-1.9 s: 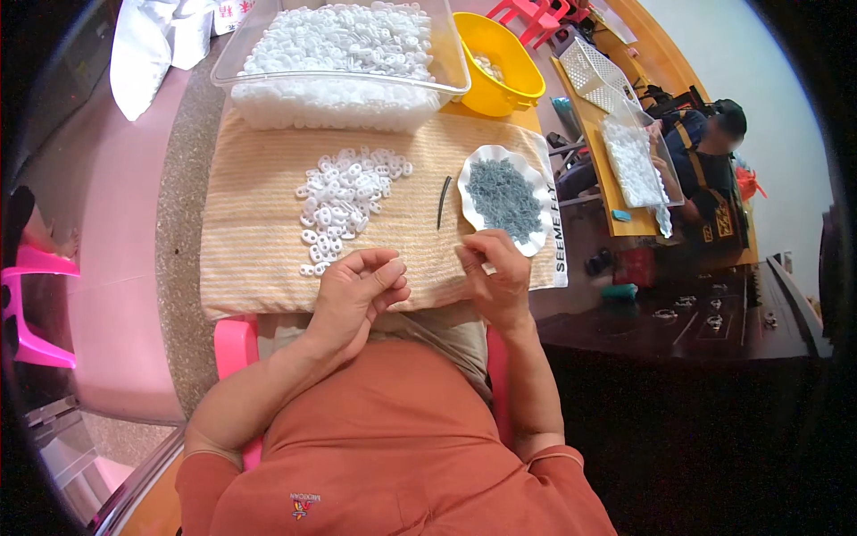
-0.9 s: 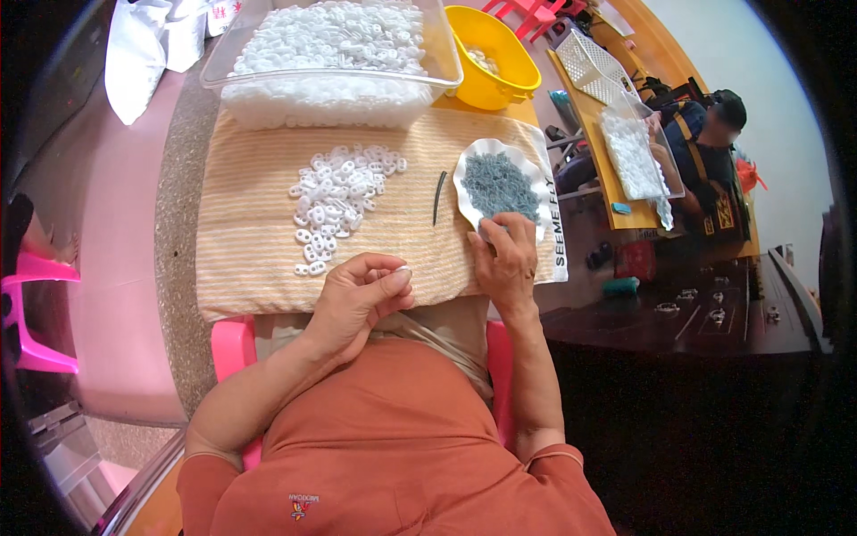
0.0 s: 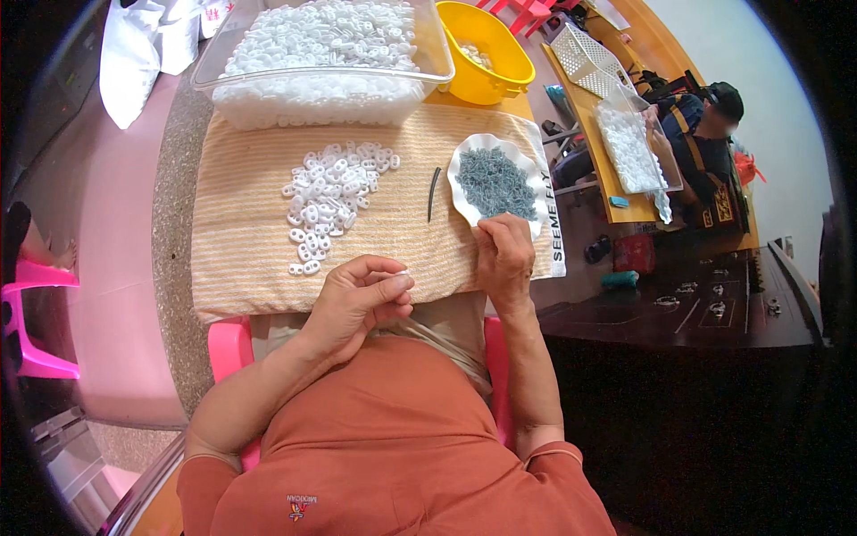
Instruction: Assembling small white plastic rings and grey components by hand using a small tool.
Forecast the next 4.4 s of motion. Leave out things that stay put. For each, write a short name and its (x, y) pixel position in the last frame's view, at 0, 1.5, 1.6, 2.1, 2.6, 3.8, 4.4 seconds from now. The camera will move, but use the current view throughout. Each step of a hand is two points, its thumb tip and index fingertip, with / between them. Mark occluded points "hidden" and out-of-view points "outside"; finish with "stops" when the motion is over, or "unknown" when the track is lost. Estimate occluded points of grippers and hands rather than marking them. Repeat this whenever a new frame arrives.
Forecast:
left hand: (401, 279)/(402, 269) (404, 287)/(403, 280) (403, 286)/(402, 280) (395, 292)/(401, 279) (398, 299)/(406, 284) (402, 282)/(396, 278) (397, 273)/(396, 277)
right hand: (480, 230)/(484, 226) (418, 276)/(411, 274) (419, 275)/(411, 274) (419, 279)/(411, 276) (426, 287)/(417, 277) (416, 282)/(411, 273) (476, 229)/(478, 224)

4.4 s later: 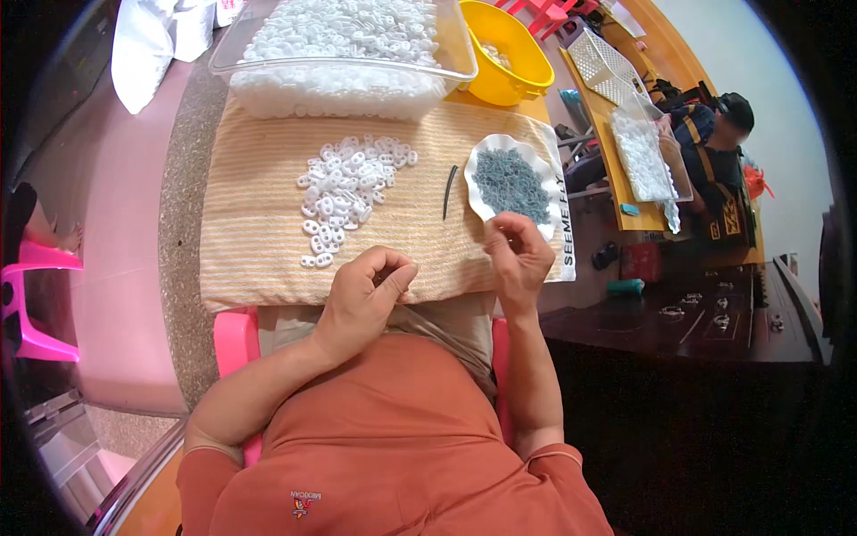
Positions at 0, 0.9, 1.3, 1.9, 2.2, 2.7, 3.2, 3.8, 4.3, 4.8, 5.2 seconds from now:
left hand: (411, 269)/(409, 274) (413, 266)/(419, 269) (407, 263)/(410, 255) unknown
right hand: (491, 229)/(493, 224) (432, 272)/(431, 266) (433, 268)/(427, 261) (428, 273)/(424, 264) (429, 273)/(427, 264) (429, 270)/(425, 268) (430, 269)/(424, 267) (429, 271)/(422, 270) (428, 273)/(421, 277) (426, 273)/(418, 275) (426, 269)/(417, 271)

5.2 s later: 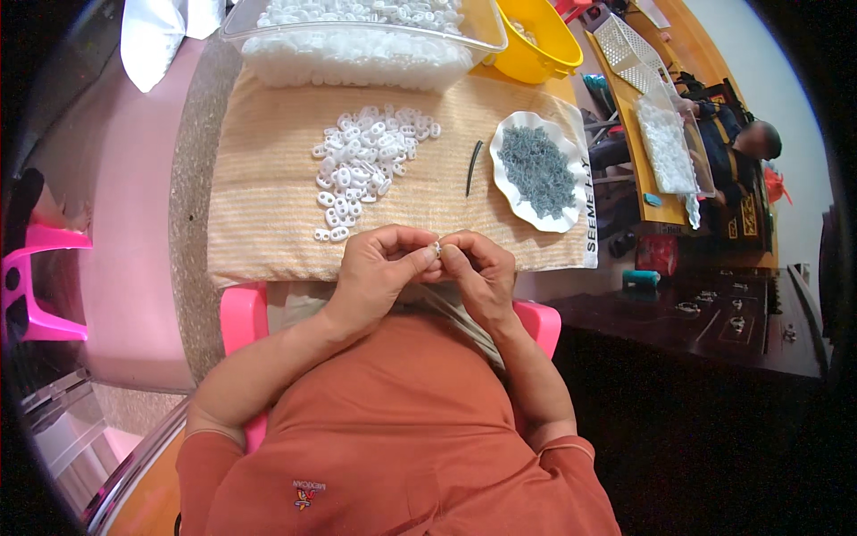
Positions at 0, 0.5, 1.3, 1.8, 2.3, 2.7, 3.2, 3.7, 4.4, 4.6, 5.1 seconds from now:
small white plastic base piece: (435, 249) (437, 248) (435, 241) (425, 231) stops
white oval plastic ring cap: (435, 130) (435, 130) (435, 130) (435, 130) (430, 139) (447, 185) (447, 208) (435, 221) (434, 223) (437, 226) (442, 226)
tiny grey component: (438, 249) (439, 249) (437, 243) (426, 231) (428, 231) (423, 227) (426, 229) hidden hidden hidden hidden
left hand: (431, 250)/(435, 240) (431, 249)/(435, 239) (425, 241)/(429, 233) (418, 232)/(419, 225) stops
right hand: (447, 248)/(437, 249) (450, 248)/(441, 246) (452, 237)/(441, 235) (452, 134)/(449, 123) (441, 145)/(445, 136) (452, 189)/(448, 178) (448, 216)/(448, 197) (440, 232)/(437, 209) (439, 237)/(433, 213) (439, 238)/(434, 215) (446, 239)/(440, 216)

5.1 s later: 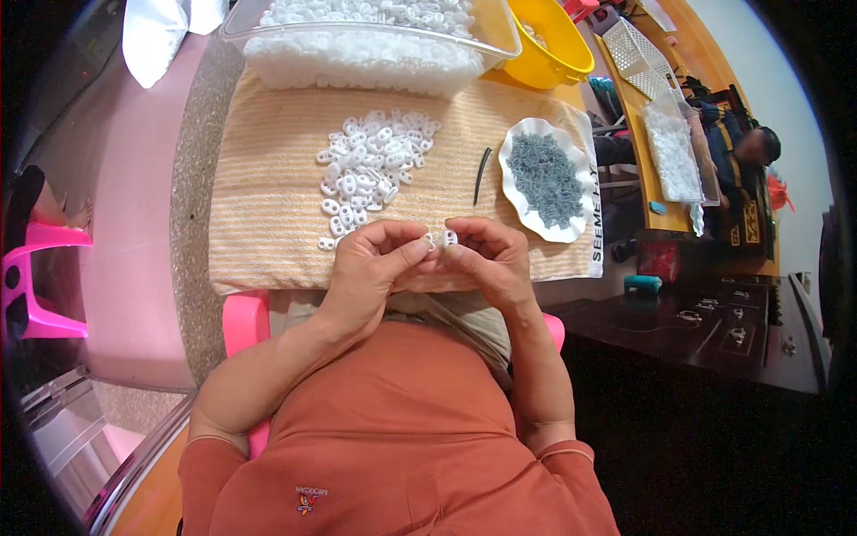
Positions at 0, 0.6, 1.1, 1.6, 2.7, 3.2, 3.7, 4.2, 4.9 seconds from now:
small white plastic base piece: (430, 241) (432, 245) (434, 248) (434, 248) (436, 252) (436, 253) (439, 255) stops
white oval plastic ring cap: (450, 239) (451, 240) (452, 241) (450, 243) (445, 249) stops
left hand: (421, 241)/(425, 233) (423, 243)/(427, 239) (424, 245)/(429, 240) (425, 246)/(430, 240) (430, 251)/(435, 244) (430, 251)/(435, 244) (428, 252)/(433, 246) (431, 256)/(436, 249) (435, 252)/(440, 248)
right hand: (452, 250)/(447, 226) (455, 253)/(448, 227) (457, 253)/(448, 228) (456, 255)/(448, 231) (450, 261)/(442, 236) (450, 261)/(441, 238) stops

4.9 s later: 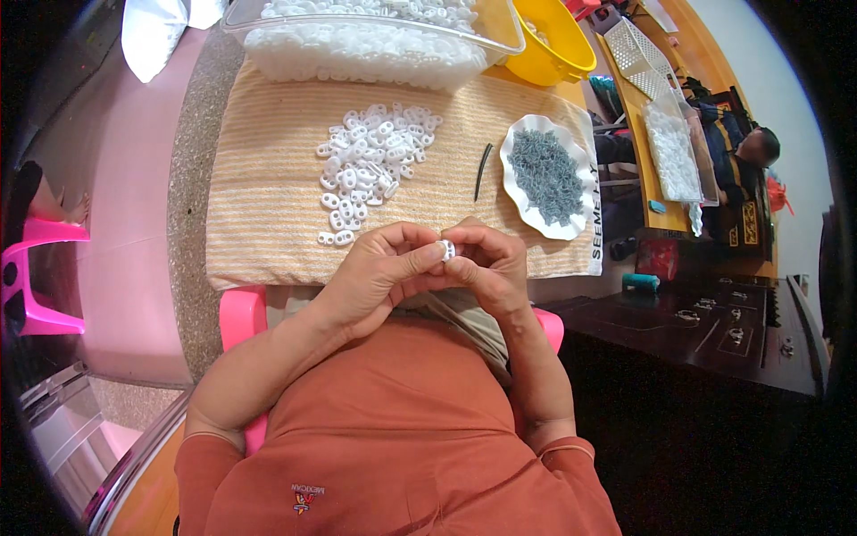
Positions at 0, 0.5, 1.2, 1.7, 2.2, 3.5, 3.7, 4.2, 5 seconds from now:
small white plastic base piece: hidden hidden hidden hidden hidden hidden (428, 224) (432, 243) (437, 248)
left hand: (436, 247)/(440, 243) (437, 258)/(437, 261) (440, 253)/(440, 256) (436, 253)/(437, 253) (440, 252)/(444, 253) (440, 251)/(442, 251) (420, 231)/(423, 228) (422, 237)/(426, 238) (429, 246)/(436, 237)
right hand: (447, 261)/(444, 238) (446, 276)/(443, 245) (453, 264)/(457, 252) (572, 78)/(569, 73) (468, 146)/(468, 135) (446, 182)/(447, 176) (438, 230)/(433, 217) (458, 249)/(459, 232) (526, 225)/(532, 214)

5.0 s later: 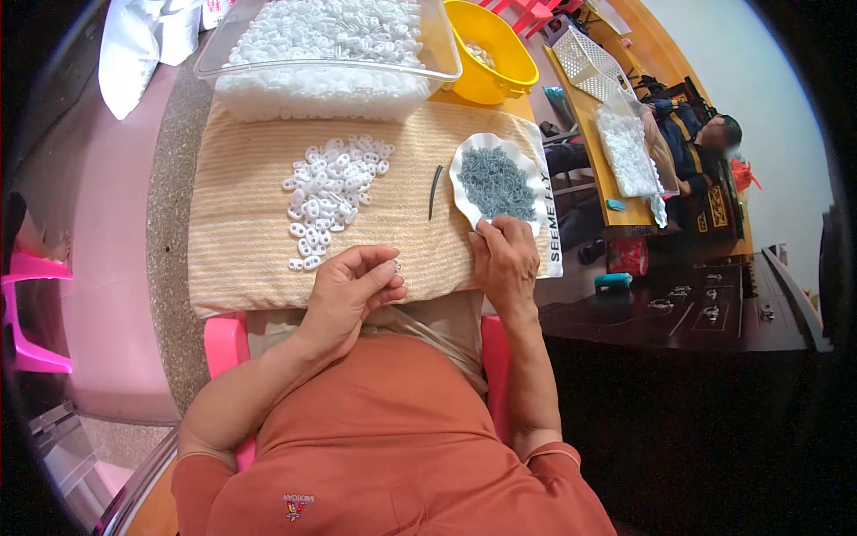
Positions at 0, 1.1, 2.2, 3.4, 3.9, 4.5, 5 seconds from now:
right hand: (480, 237)/(485, 226) (425, 264)/(420, 256) (415, 272)/(408, 268) (413, 274)/(407, 276) (415, 271)/(409, 271) (413, 276)/(407, 275) (421, 214)/(417, 209)

